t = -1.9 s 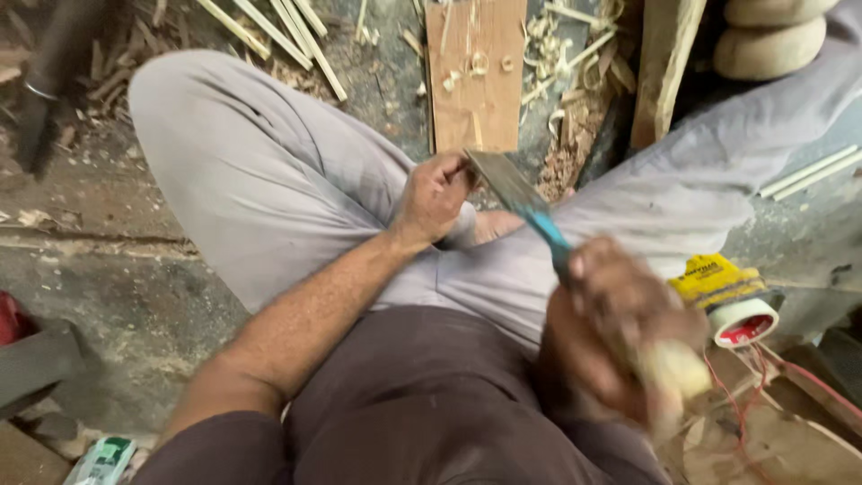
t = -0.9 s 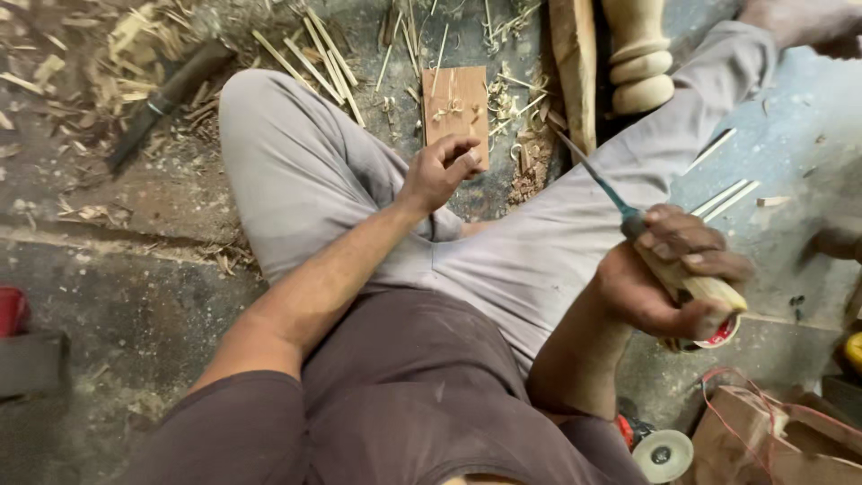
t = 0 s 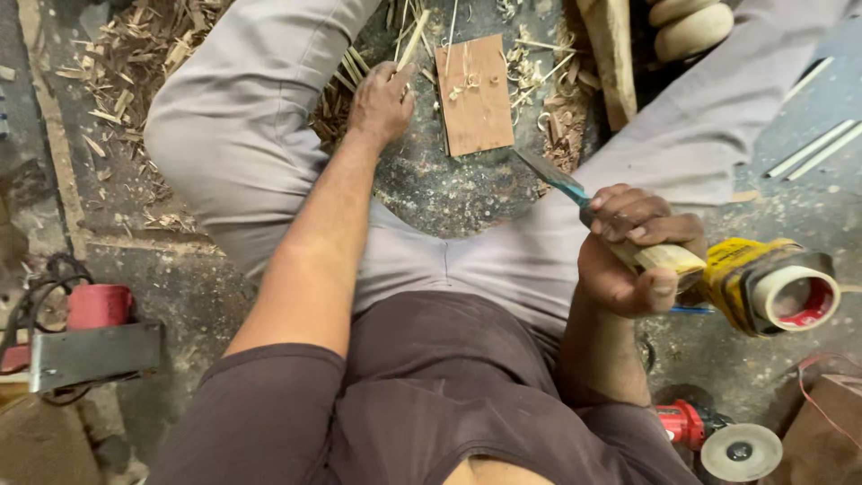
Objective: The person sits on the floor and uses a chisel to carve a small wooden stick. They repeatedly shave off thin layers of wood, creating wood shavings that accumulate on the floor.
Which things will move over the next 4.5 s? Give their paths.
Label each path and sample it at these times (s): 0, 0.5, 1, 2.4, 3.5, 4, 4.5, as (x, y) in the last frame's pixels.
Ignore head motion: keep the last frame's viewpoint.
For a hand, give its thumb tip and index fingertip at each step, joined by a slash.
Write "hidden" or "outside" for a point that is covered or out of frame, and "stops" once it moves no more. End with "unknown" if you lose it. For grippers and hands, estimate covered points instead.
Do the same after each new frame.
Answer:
wood-handled chisel with blue neck: (597, 213) (560, 195) (542, 223) (538, 188) (509, 147) (606, 154) (532, 168)
thin yellowish wooden stick: (411, 43) (452, 74) (557, 212) (593, 201) (512, 93) (477, 132) (481, 155)
left hand: (418, 84)/(418, 52) (435, 101)/(432, 88) (508, 226)/(506, 209) (360, 8)/outside (485, 155)/(490, 127) (465, 163)/(480, 147) (482, 172)/(484, 193)
right hand: (660, 279)/(641, 237) (581, 228)/(576, 208) (541, 233)/(530, 192) (573, 206)/(565, 189) (504, 112)/(509, 123) (724, 152)/(682, 141) (611, 225)/(582, 212)

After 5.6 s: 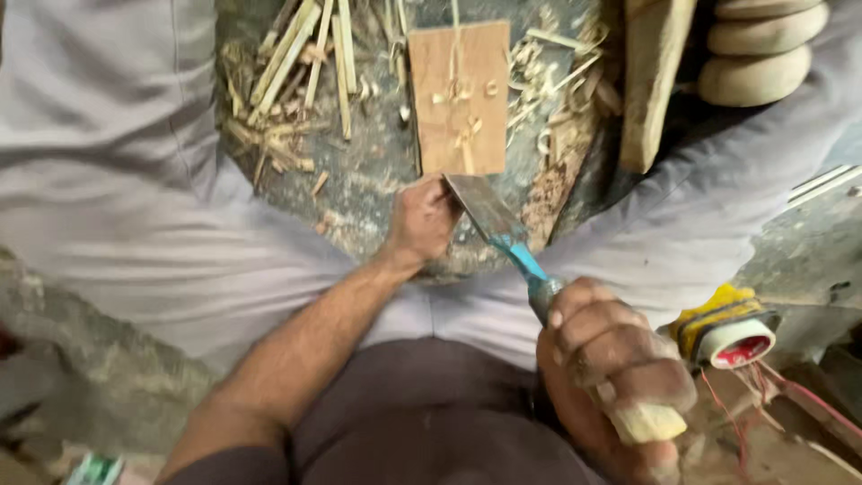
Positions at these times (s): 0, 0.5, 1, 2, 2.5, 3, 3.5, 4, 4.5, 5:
wood-handled chisel with blue neck: (547, 296) (594, 249) (525, 246) (517, 180) (584, 229) (555, 258) (533, 297) (507, 263) (482, 210) (605, 180)
thin yellowish wooden stick: (469, 164) (465, 165) (463, 163) (470, 162) (455, 155) (455, 160) (460, 157) (459, 153) (463, 149) (466, 145)
left hand: (465, 186)/(466, 193) (470, 193)/(471, 197) (468, 189)/(460, 203) (472, 190)/(460, 197) (451, 180)/(458, 163) (453, 185)/(442, 184) (460, 188)/(478, 194) (457, 187)/(469, 185) (465, 193)/(463, 200) (475, 178)/(476, 165)
right hand: (624, 359)/(585, 319) (706, 376)/(655, 316) (640, 389)/(595, 332) (579, 213)/(548, 188) (673, 294)/(652, 263) (610, 350)/(604, 313) (587, 410)/(575, 369) (541, 335)/(535, 304) (505, 286)/(500, 264) (678, 229)/(661, 201)

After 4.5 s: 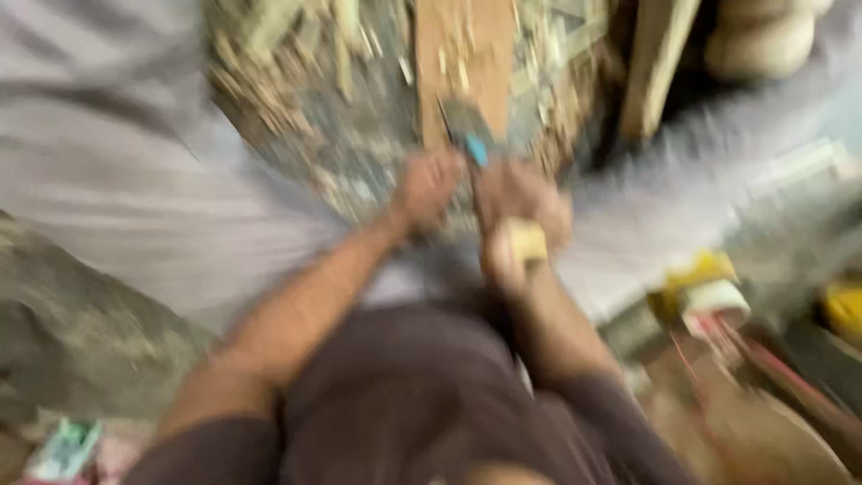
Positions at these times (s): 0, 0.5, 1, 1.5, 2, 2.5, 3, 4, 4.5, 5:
wood-handled chisel with blue neck: (486, 172) (611, 144) (565, 236) (533, 260) (523, 233) (520, 201) (598, 122) (474, 184) (545, 158) (515, 158)
thin yellowish wooden stick: (462, 110) (469, 102) (476, 125) (473, 123) (475, 122) (478, 115) (481, 109) (775, 156) stops
left hand: (461, 161)/(458, 169) (472, 144)/(473, 132) (473, 160)/(468, 147) (466, 162)/(463, 178) (470, 163)/(472, 167) (486, 165)/(466, 182) (478, 164)/(481, 148) outside outside outside
right hand: (508, 249)/(501, 229) (680, 195)/(665, 167) (620, 340)/(607, 301) (561, 351)/(551, 313) (554, 267)/(546, 240) (541, 244)/(534, 214) (715, 150)/(680, 127) (445, 204)/(463, 180) (541, 200)/(546, 154) (503, 233)/(512, 171)

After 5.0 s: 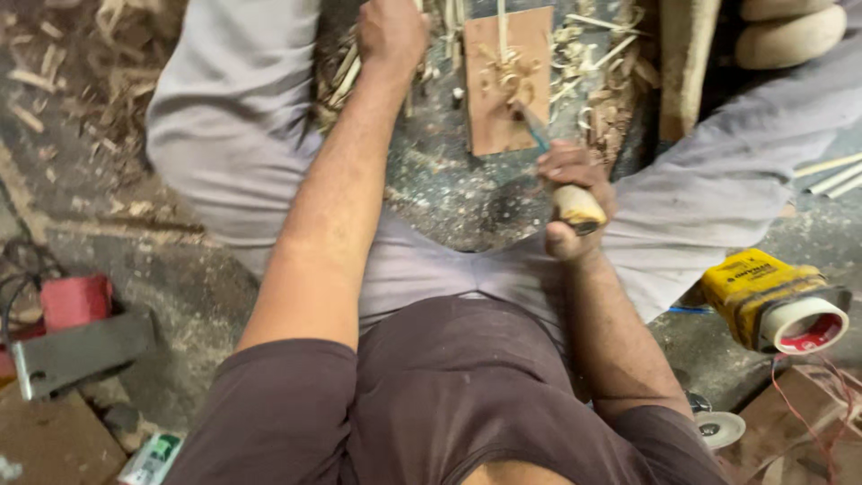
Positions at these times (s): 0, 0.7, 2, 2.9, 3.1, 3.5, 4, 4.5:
wood-handled chisel with blue neck: (555, 159) (576, 131) (659, 203) (580, 233) (571, 212) (575, 245) (564, 209) (553, 154)
thin pale wooden stick: hidden (474, 109) (504, 134) (521, 150) stops
left hand: (429, 1)/(414, 3) (476, 119)/(482, 92) (507, 137)/(512, 111) (526, 184)/(526, 195) (528, 185)/(525, 196) (517, 190)/(511, 195) (520, 183)/(516, 189) (525, 167)/(524, 169)
right hand: (547, 226)/(554, 174) (610, 142)/(598, 117) (751, 270)/(715, 212) (656, 361)/(606, 292) (616, 329)/(587, 280) (550, 274)/(544, 268) (575, 277)/(563, 242) (596, 203)/(568, 163)

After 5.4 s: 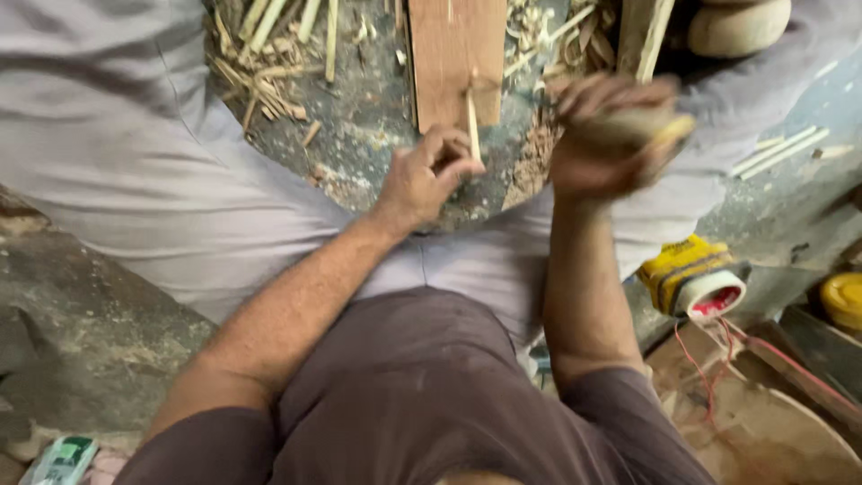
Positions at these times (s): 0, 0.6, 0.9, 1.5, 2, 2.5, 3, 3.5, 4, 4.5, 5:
wood-handled chisel with blue neck: (572, 108) (570, 128) (532, 214) (534, 172) (519, 127) (611, 152) (531, 221) (508, 174) (529, 203) (547, 260) (538, 233)
thin pale wooden stick: (473, 127) (466, 128) (477, 115) (478, 119) (483, 131) (464, 122) (471, 122) (475, 145) (475, 120) (474, 129) (471, 121)
left hand: (474, 163)/(473, 150) (470, 165)/(472, 135) (481, 166)/(475, 176) (480, 165)/(478, 171) (488, 166)/(483, 172) (472, 169)/(476, 143) (473, 168)/(472, 168) (478, 171)/(468, 184) (477, 169)/(471, 180) (470, 169)/(468, 181) (465, 164)/(467, 173)
right hand: (646, 167)/(605, 117) (658, 204)/(613, 149) (589, 331)/(548, 268) (583, 267)/(545, 219) (575, 204)/(546, 149) (708, 232)/(659, 171) (594, 352)/(552, 284) (551, 266)/(541, 259) (609, 290)/(560, 231) (642, 411)/(585, 321) (597, 356)/(551, 299)

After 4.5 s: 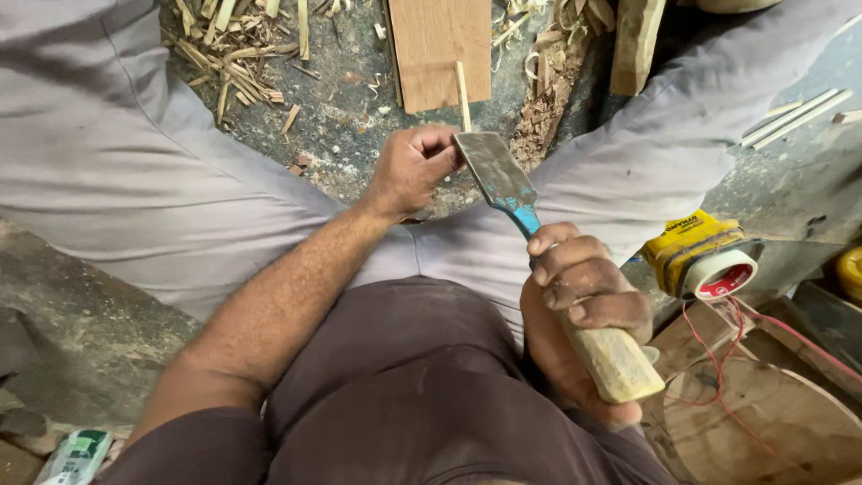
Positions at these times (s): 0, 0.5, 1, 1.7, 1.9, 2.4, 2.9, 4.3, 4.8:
wood-handled chisel with blue neck: (541, 245) (529, 217) (518, 226) (511, 188) (503, 139) (491, 143) (557, 165) (497, 144) (506, 93)
thin pale wooden stick: (465, 105) (462, 96) (462, 101) (461, 84) (469, 112) (471, 98) (473, 105) (462, 101) (462, 77)
left hand: (462, 148)/(461, 162) (457, 143)/(459, 153) (457, 150)/(449, 157) (468, 148)/(460, 155) (469, 148)/(469, 157) (470, 144)/(470, 150) (483, 150)/(484, 156) (463, 141)/(473, 149) (471, 111)/(472, 121)
right hand: (643, 403)/(582, 309) (593, 349)/(544, 288) (540, 292)/(514, 235) (476, 134)/(483, 117) (521, 228)/(509, 178) (527, 195)/(517, 142) (656, 280)/(602, 202) (513, 220)/(502, 174) (570, 135)/(539, 88)

